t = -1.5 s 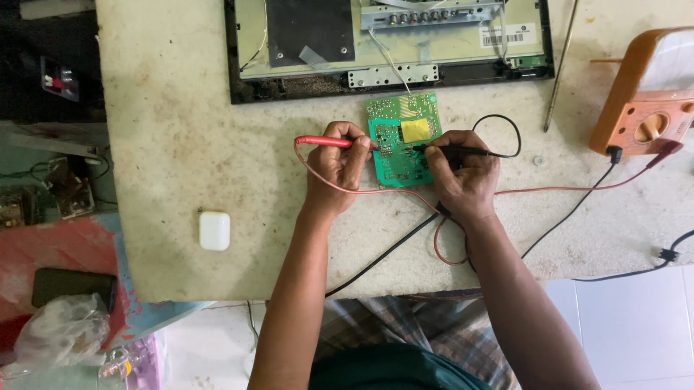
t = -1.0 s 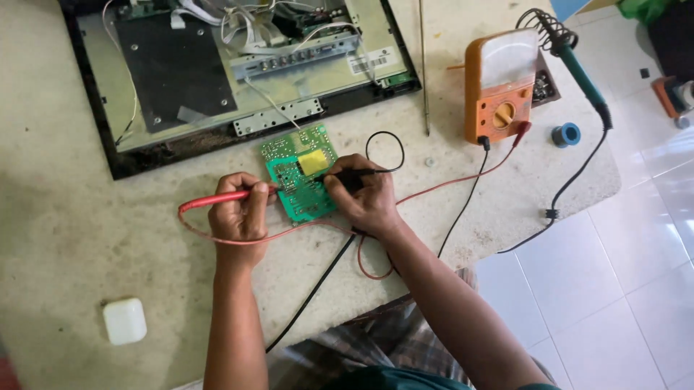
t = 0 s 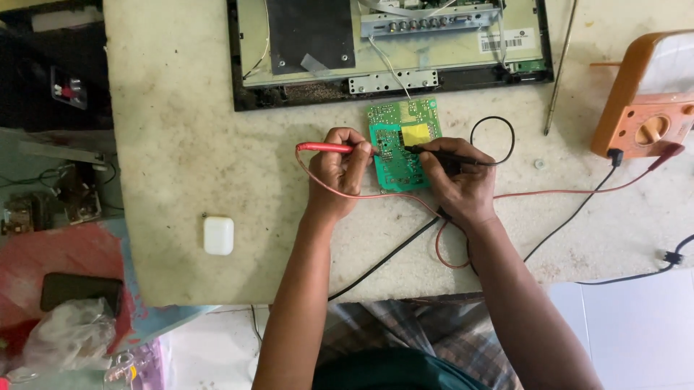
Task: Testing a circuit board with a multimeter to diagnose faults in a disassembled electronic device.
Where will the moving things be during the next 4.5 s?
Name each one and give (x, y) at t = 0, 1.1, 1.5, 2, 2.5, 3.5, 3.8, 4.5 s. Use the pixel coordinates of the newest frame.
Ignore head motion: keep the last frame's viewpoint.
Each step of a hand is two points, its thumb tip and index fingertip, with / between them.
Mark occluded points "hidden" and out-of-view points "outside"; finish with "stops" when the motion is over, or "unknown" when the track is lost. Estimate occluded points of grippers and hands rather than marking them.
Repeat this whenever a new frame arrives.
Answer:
black multimeter probe: (447, 155) (452, 158) (451, 158) (444, 154) (445, 154) (461, 152) (458, 152) (455, 157)
right hand: (419, 153)/(422, 147) (429, 152)/(431, 146) (430, 153)/(429, 149) (421, 152)/(423, 147) (423, 150)/(425, 147) (445, 151)/(444, 151) (441, 149)/(441, 150) (436, 157)/(436, 153)

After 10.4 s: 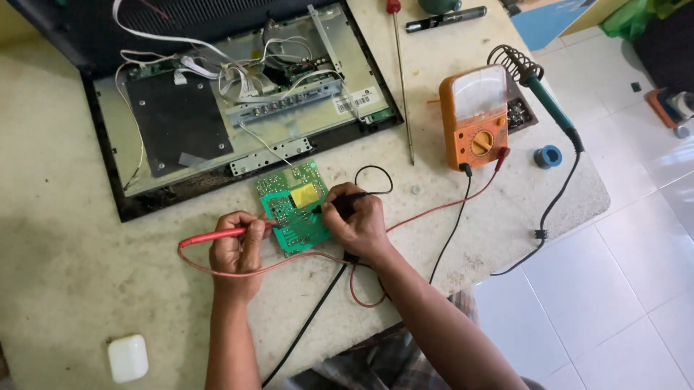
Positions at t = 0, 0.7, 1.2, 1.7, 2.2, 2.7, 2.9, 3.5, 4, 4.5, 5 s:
red multimeter probe: (224, 234) (228, 231) (225, 232) (240, 236) (244, 237) (245, 238) (246, 239) (241, 244) (243, 242) stops
left hand: (259, 221)/(257, 220) (260, 221)/(257, 219) (258, 220)/(257, 220) (273, 219)/(269, 208) (271, 219)/(264, 207) (274, 220)/(267, 209) stops

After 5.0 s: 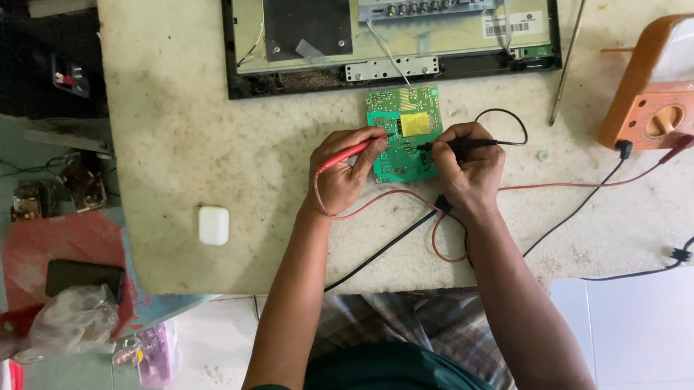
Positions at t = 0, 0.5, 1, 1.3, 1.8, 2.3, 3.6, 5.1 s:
black multimeter probe: (458, 144) (456, 146) (452, 150) (452, 151) (450, 161) (461, 161) (458, 165) (469, 144)
right hand: (438, 142)/(440, 143) (435, 145)/(435, 144) (431, 149)/(430, 147) (431, 150)/(431, 148) (427, 159)/(430, 152) (442, 159)/(445, 156) (431, 163)/(437, 159) (442, 146)/(448, 141)

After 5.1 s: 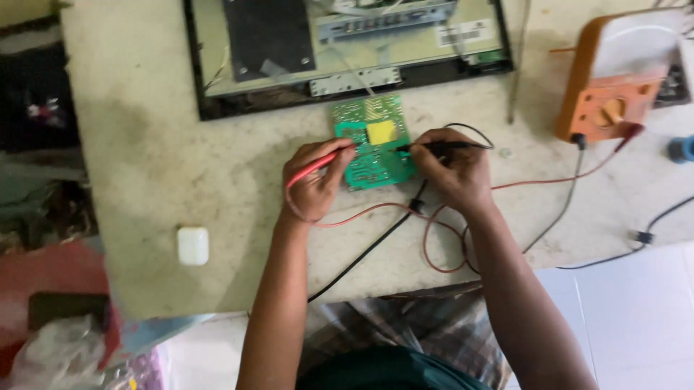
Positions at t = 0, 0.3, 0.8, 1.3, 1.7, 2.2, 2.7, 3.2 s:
green circuit board with yellow patch: (372, 142) (372, 142) (372, 142) (372, 142) (372, 142) (373, 146) (371, 105) (367, 119)
red multimeter probe: (319, 164) (317, 164) (319, 164) (318, 165) (314, 165) (312, 177) (310, 135) (304, 148)
black multimeter probe: (438, 146) (460, 140) (460, 142) (449, 154) (448, 154) (438, 153) (445, 126) (441, 124)
left hand: (350, 151)/(348, 140) (353, 151)/(350, 138) (354, 152)/(351, 140) (348, 154)/(350, 143) (347, 157)/(347, 144) (327, 147)/(332, 145) (338, 113)/(319, 79) (331, 132)/(322, 96)
right hand: (413, 150)/(418, 144) (451, 138)/(449, 137) (433, 142)/(442, 139) (431, 151)/(431, 145) (432, 150)/(428, 145) (409, 159)/(413, 147) (401, 133)/(418, 117) (400, 134)/(413, 121)

